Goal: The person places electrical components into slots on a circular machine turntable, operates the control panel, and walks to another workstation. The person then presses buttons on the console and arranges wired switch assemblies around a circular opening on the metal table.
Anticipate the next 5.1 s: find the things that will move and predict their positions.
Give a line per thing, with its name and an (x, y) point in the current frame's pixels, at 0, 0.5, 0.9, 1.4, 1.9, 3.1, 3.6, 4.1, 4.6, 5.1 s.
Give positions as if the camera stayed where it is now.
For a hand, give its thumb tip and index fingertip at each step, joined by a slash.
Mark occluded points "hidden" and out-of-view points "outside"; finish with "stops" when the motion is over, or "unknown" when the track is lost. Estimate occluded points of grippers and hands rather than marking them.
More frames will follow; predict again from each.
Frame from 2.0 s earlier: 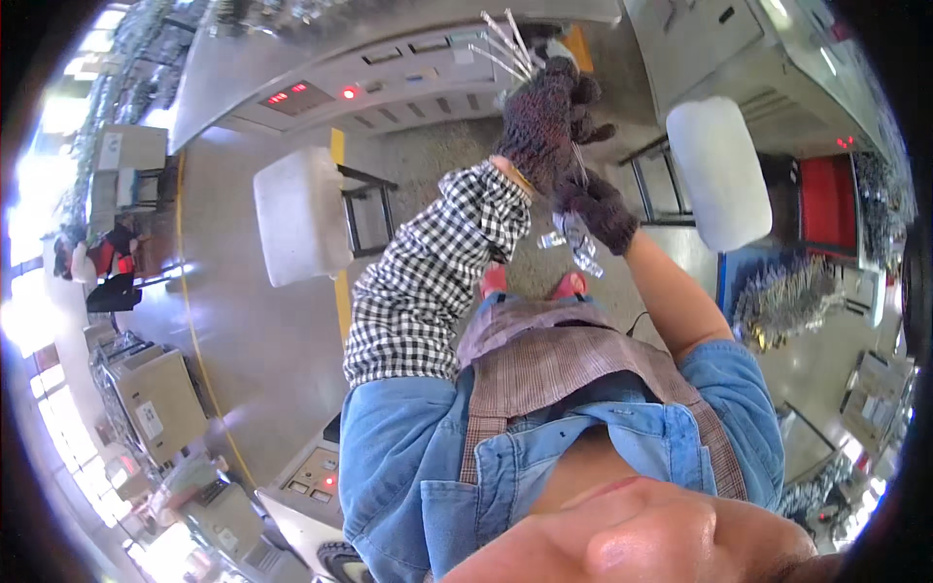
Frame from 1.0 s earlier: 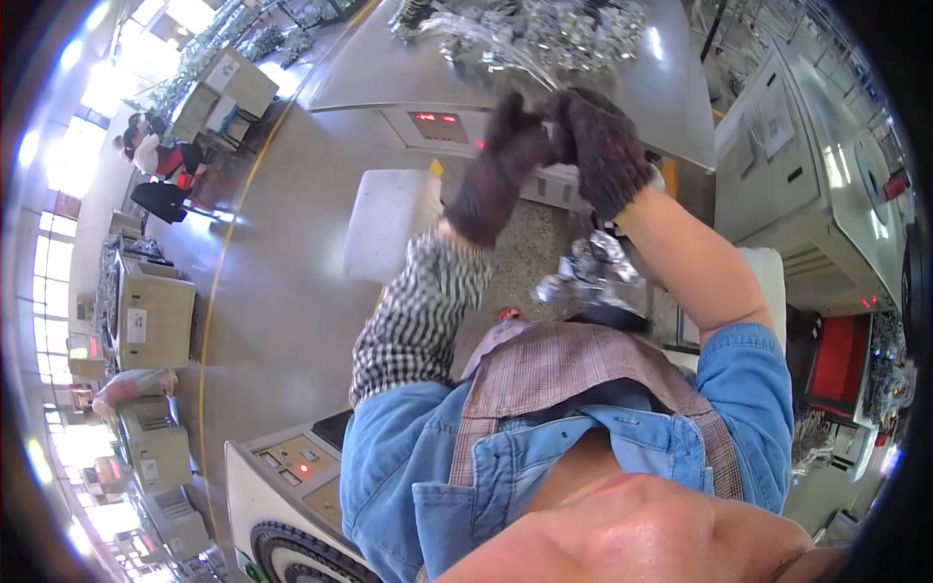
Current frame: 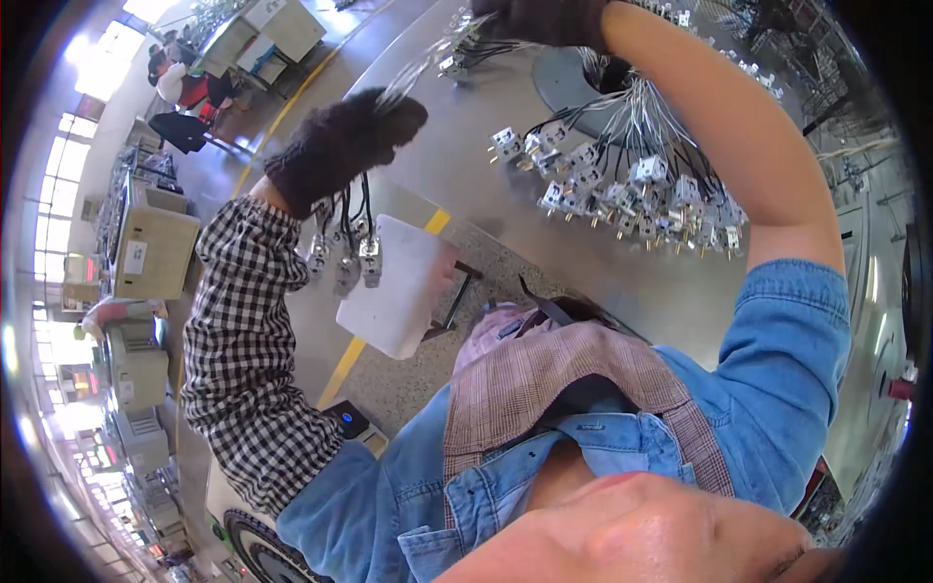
bunch of wired switch assemblies: (347, 240) (468, 46) (453, 59) (435, 74) stops
metal switch with wire: hidden hidden hidden hidden (521, 136) (583, 202) (555, 191) (532, 164) (539, 168) hidden
metal switch with wire: hidden hidden hidden hidden hidden hidden (558, 178) (558, 178) (543, 166) (538, 172)
metal switch with wire: hidden hidden hidden hidden hidden hidden (604, 231) (604, 231) (604, 231) (567, 234)
left hand: (406, 137)/(423, 116) outside (529, 50)/(529, 44) (538, 99)/(554, 95) (574, 97)/(569, 84) (588, 233)/(597, 193) (550, 211)/(566, 178) (540, 201)/(569, 155) (553, 201)/(574, 166) (540, 218)/(568, 174)
right hand: (497, 39)/(489, 16) (589, 81)/(587, 78) (601, 107)/(603, 104) (610, 73)/(604, 62) (696, 101)/(696, 86) (644, 222)/(702, 167) (623, 248)/(647, 209) (629, 227)/(647, 199) (599, 225)/(627, 200) (549, 236)/(585, 194)

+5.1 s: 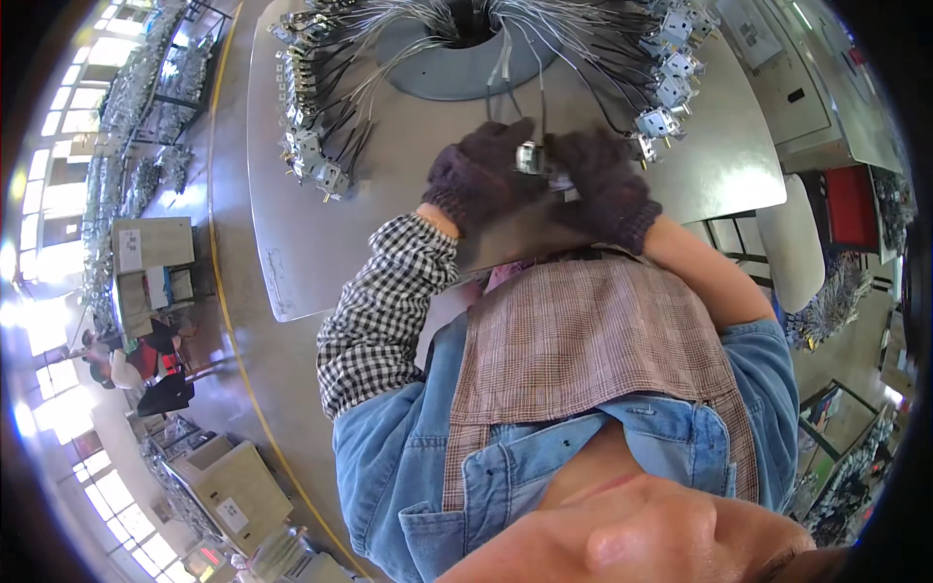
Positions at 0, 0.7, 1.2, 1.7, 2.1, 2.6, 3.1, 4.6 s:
metal switch with wire: (529, 157) hidden hidden hidden hidden hidden (494, 149) (494, 149)
metal switch with wire: (561, 181) (518, 162) (511, 156) (498, 150) (506, 147) (494, 160) (479, 174) (479, 174)
metal switch with wire: hidden hidden (560, 153) (516, 148) (527, 151) hidden hidden hidden
metal switch with wire: (644, 147) (644, 147) (590, 148) (536, 150) (551, 154) (569, 160) hidden hidden
metal switch with wire: hidden hidden hidden hidden hidden (649, 127) (639, 125) (577, 158)
left hand: (539, 190)/(521, 131) (527, 178)/(522, 104) (516, 188)/(511, 99) (527, 175)/(514, 111) (521, 173)/(511, 116) (570, 171)/(559, 143) (624, 179)/(603, 130) (600, 194)/(568, 154)
right hand: (558, 198)/(554, 136) (514, 182)/(517, 141) (598, 176)/(620, 114) (526, 174)/(531, 134) (583, 145)/(601, 75) (650, 97)/(646, 81) (641, 138)/(628, 98) (599, 157)/(597, 134)

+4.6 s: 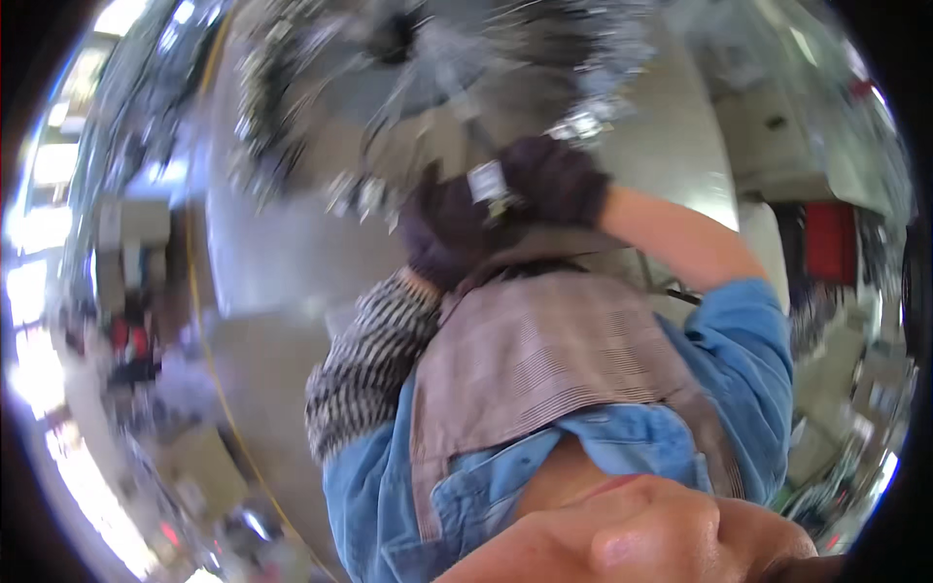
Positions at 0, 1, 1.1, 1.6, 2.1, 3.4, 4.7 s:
metal switch with wire: hidden hidden hidden hidden hidden (572, 119) (562, 134)
left hand: (501, 221)/(478, 179) (490, 223)/(474, 192) (499, 220)/(485, 186) (500, 203)/(479, 167) (525, 213)/(492, 148) (585, 158)/(550, 124) (592, 179)/(546, 132)
right hand: (511, 182)/(509, 158) (489, 204)/(495, 181) (493, 203)/(502, 185) (500, 201)/(485, 157) (541, 165)/(517, 129) (575, 135)/(551, 90) (574, 150)/(565, 104)

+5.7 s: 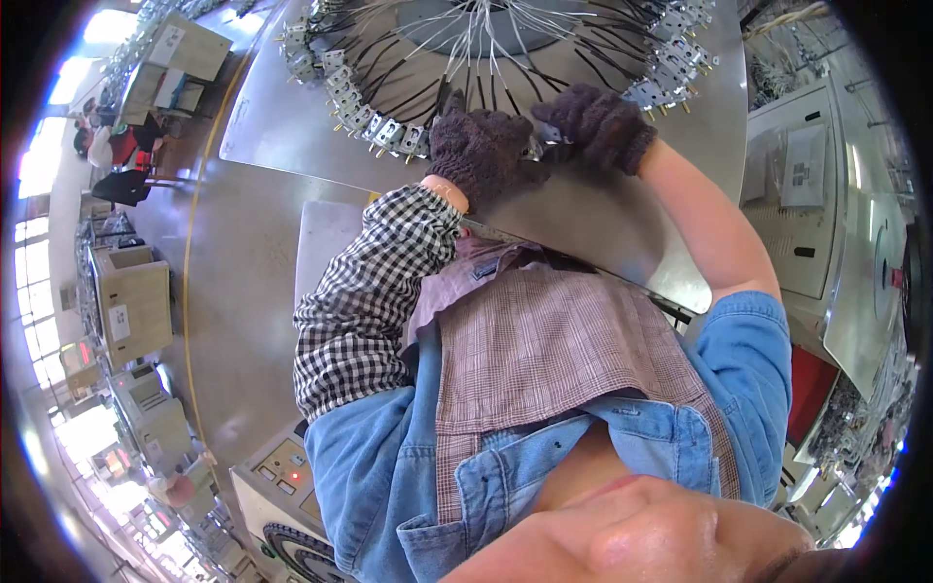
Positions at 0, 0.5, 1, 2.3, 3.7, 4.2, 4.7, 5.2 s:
metal switch with wire: hidden hidden hidden (621, 161) (579, 167) (581, 161) hidden hidden
left hand: (537, 169)/(517, 131) (526, 163)/(513, 112) (555, 172)/(541, 113) (561, 195)/(550, 163) (569, 171)/(558, 143) (570, 181)/(555, 142) (618, 184)/(599, 144) (618, 174)/(588, 133)
right hand: (558, 140)/(545, 118) (565, 153)/(545, 78) (570, 139)/(561, 100) (608, 197)/(624, 136) (579, 190)/(574, 127) (588, 190)/(583, 126) (618, 165)/(604, 116) (613, 171)/(599, 120)

